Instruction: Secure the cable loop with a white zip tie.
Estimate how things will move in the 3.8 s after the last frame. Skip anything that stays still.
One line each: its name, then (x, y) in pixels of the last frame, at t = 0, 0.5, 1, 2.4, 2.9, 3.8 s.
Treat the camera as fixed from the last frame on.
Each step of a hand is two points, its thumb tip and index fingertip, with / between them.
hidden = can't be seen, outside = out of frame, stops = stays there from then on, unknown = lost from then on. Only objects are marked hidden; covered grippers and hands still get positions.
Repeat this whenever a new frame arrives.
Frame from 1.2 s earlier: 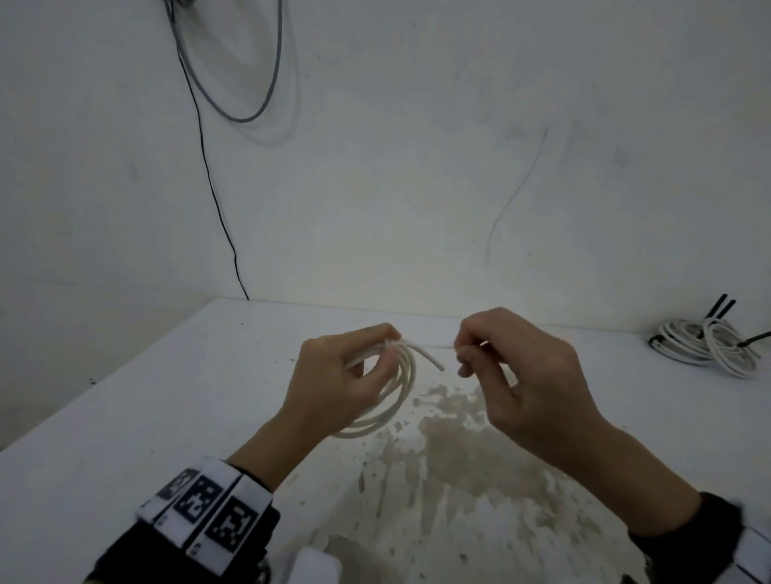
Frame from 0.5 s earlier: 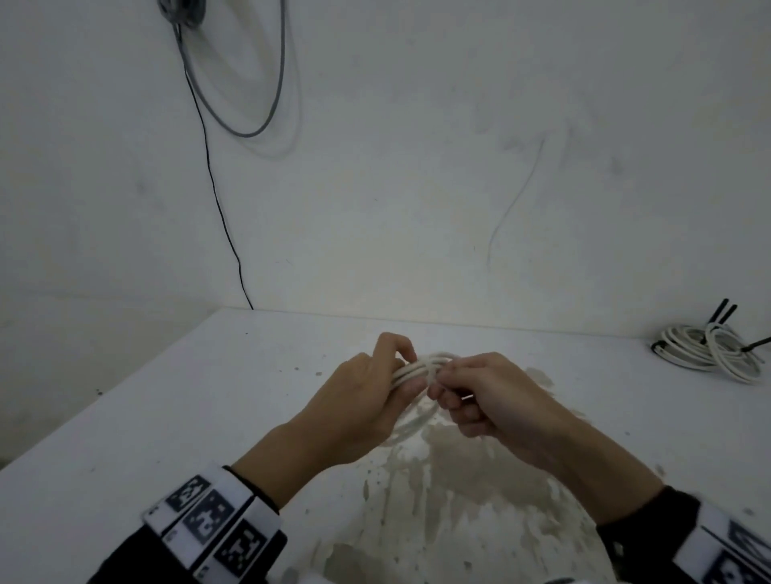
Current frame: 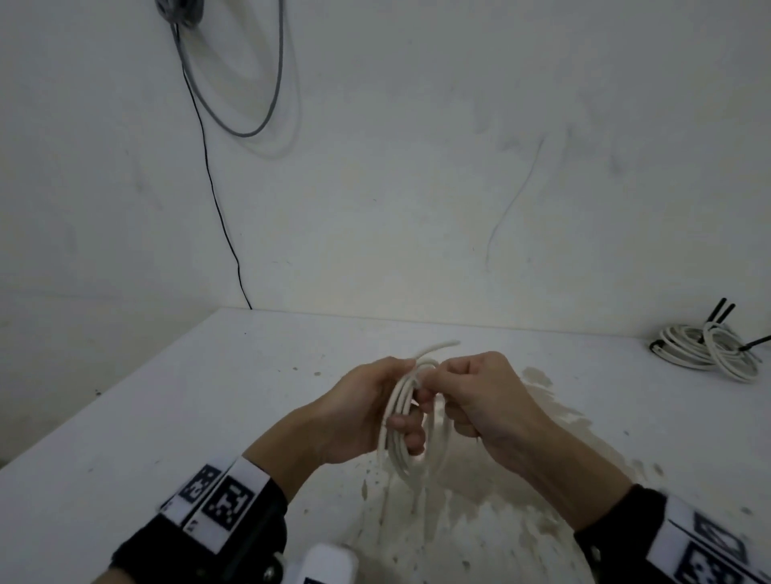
coiled white cable: (412, 419) (419, 402) (430, 394) (401, 422) (415, 419) (455, 381)
white zip tie: (422, 376) (439, 367) (443, 358) (419, 360) (416, 366) (439, 305)
left hand: (419, 358)/(429, 405) (439, 366)/(428, 403) (444, 352)/(423, 391) (406, 346)/(408, 368) (400, 357)/(410, 359) (410, 318)/(419, 350)
right hand: (421, 382)/(428, 403) (440, 379)/(452, 394) (437, 362)/(454, 407) (431, 391)/(412, 382) (444, 404)/(433, 400) (464, 365)/(450, 343)

